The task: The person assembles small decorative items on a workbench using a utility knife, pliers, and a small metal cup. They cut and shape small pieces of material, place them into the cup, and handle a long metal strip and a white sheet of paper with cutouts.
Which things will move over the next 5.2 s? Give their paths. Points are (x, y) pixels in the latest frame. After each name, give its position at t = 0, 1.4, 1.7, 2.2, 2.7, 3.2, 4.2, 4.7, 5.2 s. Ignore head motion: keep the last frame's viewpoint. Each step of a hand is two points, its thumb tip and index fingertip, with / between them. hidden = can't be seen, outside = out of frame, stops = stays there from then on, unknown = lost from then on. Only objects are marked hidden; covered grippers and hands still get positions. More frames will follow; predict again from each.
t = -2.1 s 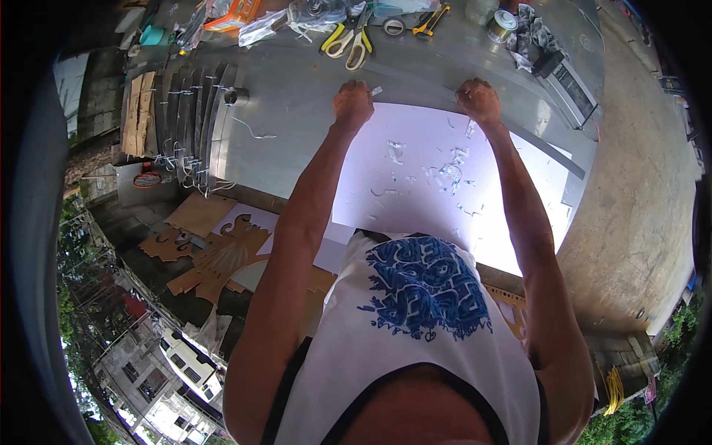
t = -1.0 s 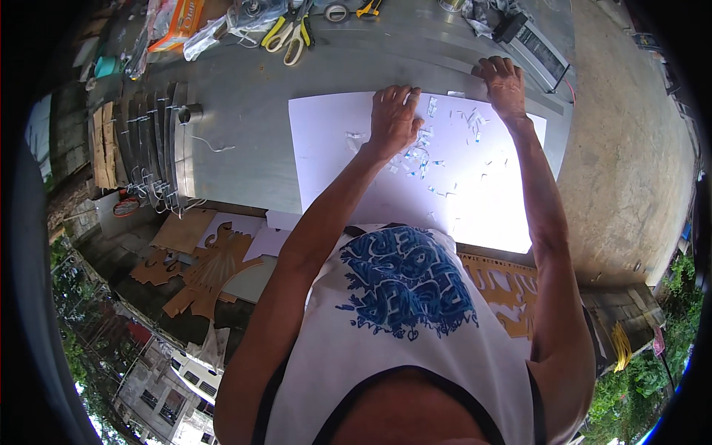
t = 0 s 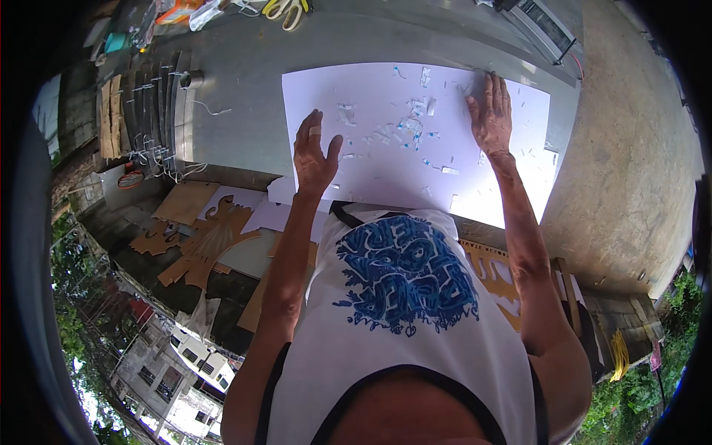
pile of small white and blue scraps: (407, 127) (407, 127) (407, 127) (407, 127) (407, 127) (407, 127) (426, 147) (409, 128) (409, 128)
left hand: (340, 135)/(321, 113) (474, 143)/(495, 123) (491, 137)/(512, 122) (508, 121)/(523, 100) (509, 90)/(515, 88) (504, 83)/(514, 84) (467, 147)/(479, 130) (361, 136)/(365, 129) (327, 136)/(338, 129)
right hand: (468, 95)/(482, 74) (539, 144)/(570, 129) (532, 133)/(564, 117) (531, 128)/(564, 118) (551, 115)/(560, 113) (560, 124)/(556, 120) (476, 158)/(501, 144) (453, 119)/(465, 96) (454, 185)/(482, 184)

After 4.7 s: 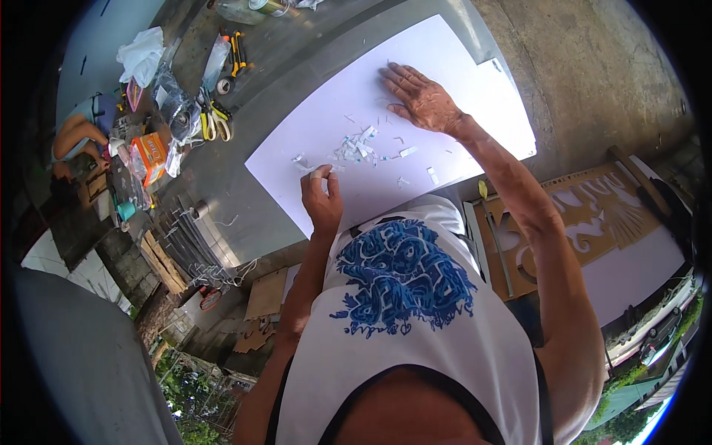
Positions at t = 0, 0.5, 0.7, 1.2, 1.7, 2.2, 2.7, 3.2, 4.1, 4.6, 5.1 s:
large white sheet: (389, 125) (389, 125) (389, 125) (389, 125) (389, 125) (389, 125) (367, 113) (367, 114) (368, 122) (384, 115) (451, 78)
pile of small white and blue scraps: (358, 146) (358, 146) (358, 146) (346, 136) (344, 135) (351, 127) (357, 126) (350, 122) (350, 139) (361, 133) (453, 83)
left hand: (333, 175)/(331, 169) (314, 192)/(316, 181) (316, 178)/(311, 169) (354, 226)/(352, 211) (349, 193)/(337, 167) (282, 211)/(281, 206) (310, 212)/(320, 208) (313, 209)/(322, 204) (322, 224)/(321, 216) (319, 231)/(317, 225) (377, 188)/(370, 175)
right hand: (393, 103)/(386, 77) (447, 157)/(471, 136) (402, 144)/(419, 114) (380, 154)/(386, 126) (383, 175)/(373, 149) (356, 209)/(333, 185) (343, 178)/(327, 154) (303, 164)/(290, 145) (460, 61)/(460, 41) (482, 41)/(476, 44) (585, 45)/(576, 46)

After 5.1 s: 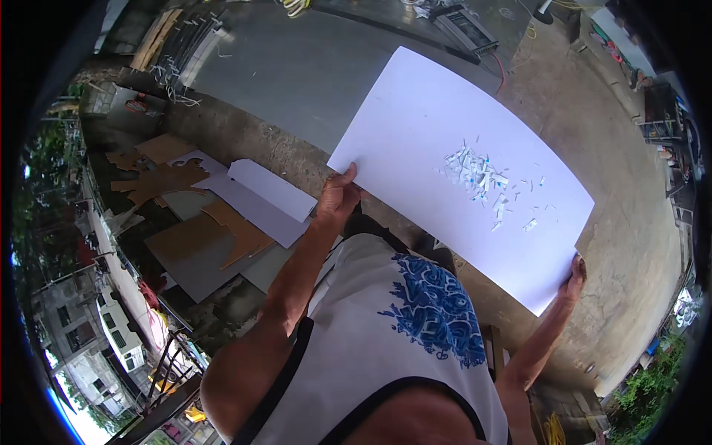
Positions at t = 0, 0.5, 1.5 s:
large white sheet: (469, 176) (521, 225) (592, 139)
pile of small white and blue scraps: (475, 172) (538, 227) (613, 131)
left hand: (351, 161)/(356, 151) (467, 170)/(473, 169) (568, 82)/(566, 81)
right hand: (578, 254)/(570, 249) (578, 328)/(575, 321) (654, 221)/(649, 217)

